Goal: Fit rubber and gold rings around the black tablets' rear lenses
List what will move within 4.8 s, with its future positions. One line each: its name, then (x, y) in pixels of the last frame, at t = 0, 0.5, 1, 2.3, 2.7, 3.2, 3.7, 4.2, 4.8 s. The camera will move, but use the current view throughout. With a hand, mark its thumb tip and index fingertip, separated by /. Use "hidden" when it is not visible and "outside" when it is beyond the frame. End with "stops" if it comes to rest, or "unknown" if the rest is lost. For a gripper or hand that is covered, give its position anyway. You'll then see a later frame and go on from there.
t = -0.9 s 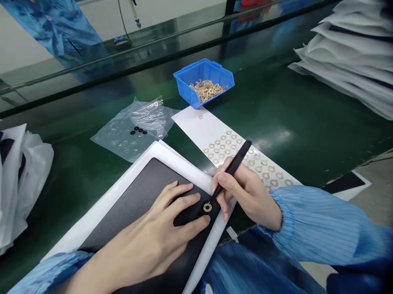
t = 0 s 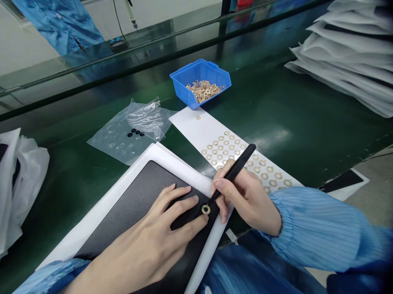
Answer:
black tweezers: (233, 172) (251, 183) (261, 199) (139, 118) (146, 113) (137, 100) (135, 120) (133, 124) (135, 113)
clear plastic bag of black rings: (132, 132) (132, 132) (132, 132) (127, 137) (127, 133) (133, 129) (134, 125) (144, 124) (133, 129)
left hand: (184, 231)/(210, 218) (186, 227)/(209, 209) (192, 227)/(200, 208) (111, 148)/(109, 161) (100, 140)/(112, 168) (121, 123)/(127, 125) (126, 123)/(131, 126) (130, 126)/(133, 128) (94, 128)/(85, 126)
right hand: (214, 180)/(218, 188) (226, 191)/(226, 197) (224, 214)/(227, 211) (138, 128)/(147, 126) (142, 126)/(150, 128) (130, 113)/(139, 115) (125, 125)/(134, 128) (126, 127)/(136, 129) (125, 122)/(131, 125)

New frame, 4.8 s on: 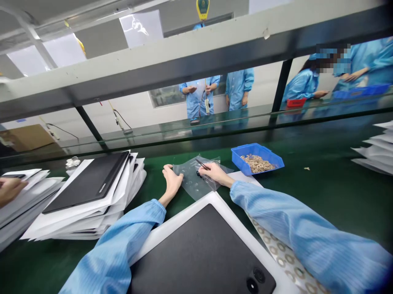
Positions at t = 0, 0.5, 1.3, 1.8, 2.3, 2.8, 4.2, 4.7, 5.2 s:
black tweezers: (204, 167) (257, 241) (265, 259) (305, 248) outside outside (322, 291) (323, 293) (322, 289)
black rubber ring: hidden hidden (240, 260) (259, 275) stops
left hand: (178, 168)/(173, 165) (204, 190)/(202, 191) (235, 260)/(237, 266) (237, 263)/(258, 268) (230, 266)/(262, 284) (230, 269)/(258, 284) (228, 270)/(256, 283) (231, 273)/(253, 284) (229, 271)/(253, 285)
right hand: (197, 170)/(198, 173) (255, 252)/(259, 260) (266, 274)/(276, 287) (285, 242)/(287, 274) (283, 270)/(284, 272) (280, 271)/(285, 277) (276, 268)/(279, 276) stops

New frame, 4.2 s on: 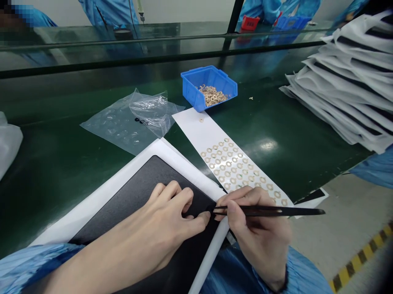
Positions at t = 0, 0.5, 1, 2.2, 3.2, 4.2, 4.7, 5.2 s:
black tweezers: (268, 212) (270, 214) (269, 211) (266, 207) (267, 203) (208, 117) (118, 97) (233, 193)
black tablet on white foam sleeve: (147, 231) (147, 231) (147, 231) (147, 231) (147, 231) (147, 231) (147, 231) (132, 255)
left hand: (179, 221)/(207, 218) (182, 222)/(204, 222) (180, 222)/(204, 222) (183, 220)/(207, 221) (176, 221)/(204, 223) (190, 219)/(188, 224) (189, 219)/(187, 219) (146, 162)/(137, 160)
right hand: (227, 202)/(230, 211) (228, 203)/(232, 208) (228, 204)/(231, 209) (230, 208)/(233, 209) (229, 205)/(232, 207) (175, 144)/(185, 147) (102, 108)/(116, 110) (221, 200)/(228, 203)

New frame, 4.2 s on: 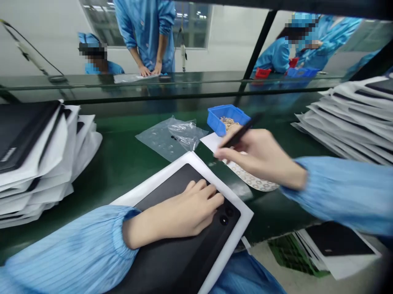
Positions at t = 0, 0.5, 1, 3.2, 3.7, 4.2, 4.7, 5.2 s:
black tweezers: (235, 138) (173, 122) (248, 196) hidden (286, 150) (243, 149) (256, 143) (234, 166)
black tablet on white foam sleeve: (175, 233) (175, 233) (165, 235) outside outside outside hidden hidden
gold adhesive ring: hidden hidden hidden hidden hidden hidden (236, 161) (229, 189)
left hand: (214, 210)/(213, 214) (213, 211)/(211, 211) (183, 165)/(175, 164) (100, 98)/(91, 93) (237, 172)/(234, 154) (239, 170)/(226, 150) (235, 170)/(226, 148) (209, 199)/(221, 196)
right hand: (213, 151)/(218, 154) (162, 127)/(169, 129) (239, 199)/(244, 204) unknown

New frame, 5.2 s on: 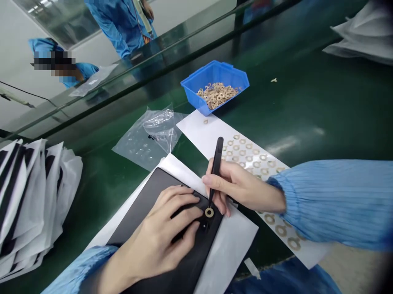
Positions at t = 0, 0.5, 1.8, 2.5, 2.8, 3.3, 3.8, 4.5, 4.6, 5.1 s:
black tweezers: (216, 170) (215, 171) (215, 171) (220, 171) (228, 182) (234, 182) (236, 193) (230, 44) (222, 42) (158, 133)
left hand: (190, 223)/(204, 218) (196, 237)/(216, 230) (195, 235)/(216, 229) (195, 236)/(216, 226) (196, 230)/(214, 217) (197, 230)/(214, 214) (195, 235)/(209, 227) (199, 235)/(209, 229) (199, 239)/(208, 231) (139, 161)/(138, 180)
right hand: (199, 179)/(210, 186) (197, 187)/(209, 187) (199, 188)/(209, 188) (203, 191)/(213, 192) (208, 200)/(213, 203) (211, 203)/(215, 204) (212, 215)/(220, 216) (218, 66)/(220, 63) (211, 59)/(211, 58) (152, 146)/(161, 133)

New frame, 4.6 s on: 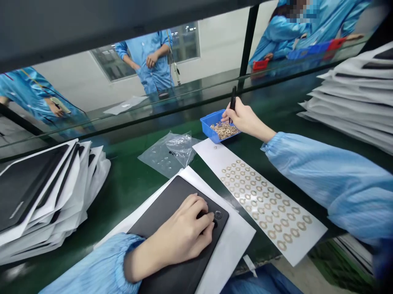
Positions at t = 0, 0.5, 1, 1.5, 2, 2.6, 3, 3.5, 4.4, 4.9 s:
black tweezers: (233, 105) (181, 149) (181, 140) (174, 151) (183, 144) (178, 148) (179, 145) (177, 149) (180, 142) (216, 192)
left hand: (211, 223)/(217, 222) (165, 167)/(161, 181) (160, 155)/(166, 176) (165, 154)/(169, 156) (164, 154)/(167, 155) (166, 150)/(167, 150) (169, 151)/(170, 151) (170, 151)/(170, 151) (155, 157)/(151, 154) (205, 199)/(202, 202)
right hand: (225, 111)/(226, 110) (175, 157)/(182, 149) (175, 146)/(184, 149) (171, 157)/(180, 160) (182, 149)/(187, 149) (183, 151)/(180, 152) (177, 152)/(177, 155) (176, 154)/(178, 158) (179, 152)/(183, 157) (216, 212)/(219, 213)

